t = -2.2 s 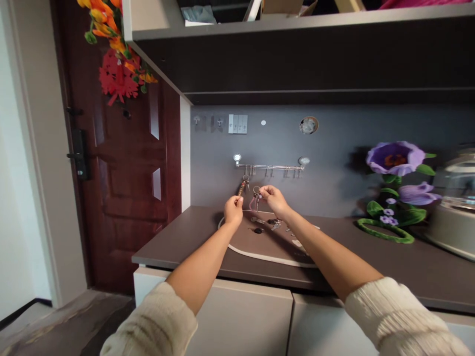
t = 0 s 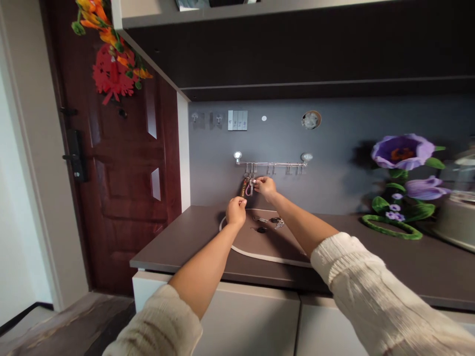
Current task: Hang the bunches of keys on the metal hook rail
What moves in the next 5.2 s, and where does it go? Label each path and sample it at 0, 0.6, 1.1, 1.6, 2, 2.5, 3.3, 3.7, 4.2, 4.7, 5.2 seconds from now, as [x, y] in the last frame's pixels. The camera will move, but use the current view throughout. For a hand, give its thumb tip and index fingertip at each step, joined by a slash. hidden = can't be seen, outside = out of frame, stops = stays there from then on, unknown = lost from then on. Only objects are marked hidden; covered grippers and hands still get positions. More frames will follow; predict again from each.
keys with round black fob: [261, 228] [261, 228] [261, 228] [266, 226] [263, 223] [264, 222] [265, 210] [261, 185] [254, 177] stops
left hand: [244, 201]/[246, 202] [256, 211]/[256, 211] [263, 229]/[263, 228] [263, 226]/[262, 228] [262, 217]/[261, 218] [265, 215]/[262, 215] [258, 207]/[259, 210] [250, 205]/[251, 210] stops
right hand: [257, 181]/[256, 181] [267, 201]/[266, 201] [271, 224]/[270, 227] [269, 225]/[268, 227] [268, 224]/[268, 225] [267, 218]/[269, 218] [269, 204]/[269, 206] [263, 181]/[263, 183] [257, 172]/[255, 174] [256, 173]/[254, 174] [256, 176]/[255, 178]

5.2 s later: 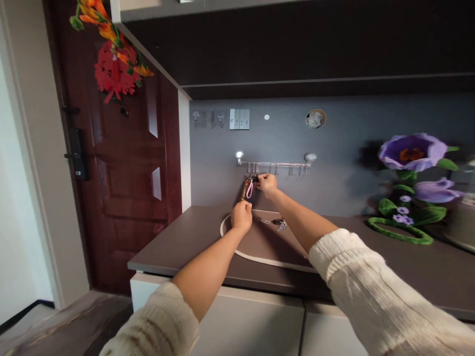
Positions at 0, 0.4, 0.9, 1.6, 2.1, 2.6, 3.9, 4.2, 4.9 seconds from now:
small silver key bunch: [264, 222] [264, 222] [264, 222] [260, 220] [256, 221] [259, 218] [261, 217] [258, 214] [255, 215]
left hand: [250, 204]/[252, 208] [249, 205]/[251, 208] [251, 212]/[252, 213] [250, 216]/[252, 216] [250, 215]/[253, 215] [252, 210]/[255, 209] [258, 210]/[261, 212] [253, 205]/[258, 207] [251, 206]/[253, 205]
right hand: [258, 176]/[257, 178] [262, 181]/[262, 182] [265, 213]/[264, 214] [263, 219]/[262, 220] [263, 217]/[262, 218] [265, 206]/[260, 206] [269, 199]/[267, 198] [262, 207]/[262, 209] [258, 209]/[257, 210]

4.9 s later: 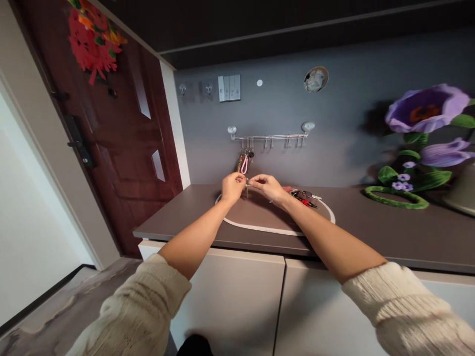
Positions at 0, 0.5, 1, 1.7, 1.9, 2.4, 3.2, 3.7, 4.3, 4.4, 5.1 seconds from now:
small silver key bunch: [247, 188] [252, 187] [262, 172] [257, 154] [256, 154] [255, 156] stops
left hand: [244, 180]/[246, 180] [250, 181]/[251, 181] [248, 179]/[250, 183] [248, 179]/[249, 184] [248, 179]/[249, 184] [248, 179]/[249, 183] [249, 180]/[250, 184] [253, 183]/[253, 187] [267, 185]/[269, 186] [267, 186]/[269, 187] [269, 190]/[270, 190]
right hand: [250, 182]/[250, 184] [253, 181]/[255, 183] [265, 168]/[265, 170] [260, 146]/[257, 149] [259, 144]/[256, 147] unknown

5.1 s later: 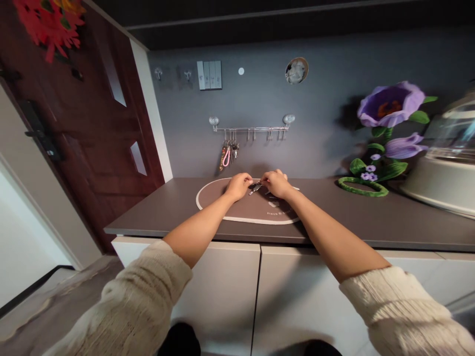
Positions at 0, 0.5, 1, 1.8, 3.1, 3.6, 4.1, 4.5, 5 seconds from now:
silver keys on ring: [255, 187] [258, 182] [254, 177] [256, 159] [247, 148] stops
left hand: [251, 182]/[252, 182] [255, 179]/[256, 181] [252, 174]/[254, 175] [246, 171]/[249, 174] [243, 173]/[246, 176] [243, 173]/[245, 176] [243, 176]/[245, 179] stops
right hand: [263, 181]/[261, 184] [261, 176]/[259, 178] [256, 174]/[258, 177] [257, 154]/[259, 157] [255, 147]/[253, 148] [257, 164]/[256, 165] [258, 188]/[258, 188] stops

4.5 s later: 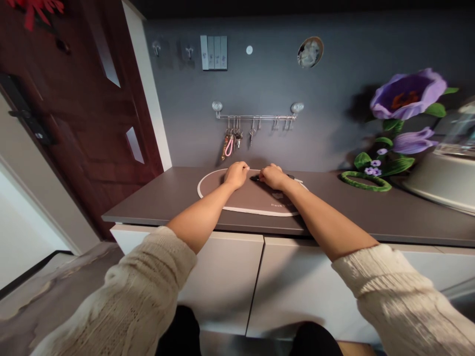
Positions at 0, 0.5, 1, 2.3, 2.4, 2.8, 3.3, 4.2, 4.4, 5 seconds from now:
black-headed key bunch: [255, 179] [256, 179] [256, 178] [252, 164] [251, 164] [250, 167] [254, 168] [267, 136] [264, 133] [260, 136]
left hand: [247, 168]/[249, 170] [246, 168]/[248, 171] [245, 168]/[247, 171] [246, 161]/[248, 163] [246, 161]/[248, 163] [249, 160]/[250, 161] [254, 161]/[255, 163] [254, 166]/[255, 171] stops
right hand: [261, 179]/[262, 182] [260, 178]/[263, 182] [261, 178]/[261, 181] [258, 165]/[258, 167] [257, 167]/[257, 167] [257, 164]/[256, 163] [256, 163]/[257, 166] [270, 132]/[270, 133] [267, 130]/[266, 130] [263, 132]/[264, 132]

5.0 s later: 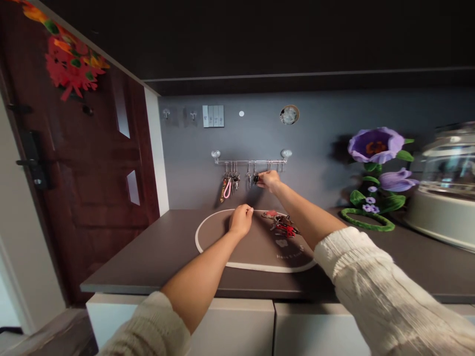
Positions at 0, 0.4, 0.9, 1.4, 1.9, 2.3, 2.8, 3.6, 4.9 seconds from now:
keys with red tag: [289, 230] [289, 230] [289, 230] [289, 230] [289, 230] [282, 228] [273, 219] [265, 207] [265, 217]
left hand: [251, 209]/[253, 213] [251, 209]/[253, 214] [255, 211]/[257, 215] [261, 218]/[262, 220] [262, 222]/[263, 225] [261, 219]/[262, 222] [260, 212]/[262, 215] [263, 214]/[262, 214] [254, 201]/[255, 204]
right hand: [257, 175]/[258, 175] [259, 178]/[259, 178] [265, 182]/[266, 184] [277, 214]/[278, 216] [282, 227]/[282, 230] [279, 218]/[279, 222] [269, 203]/[272, 207] [267, 194]/[267, 196] [258, 204]/[261, 206]

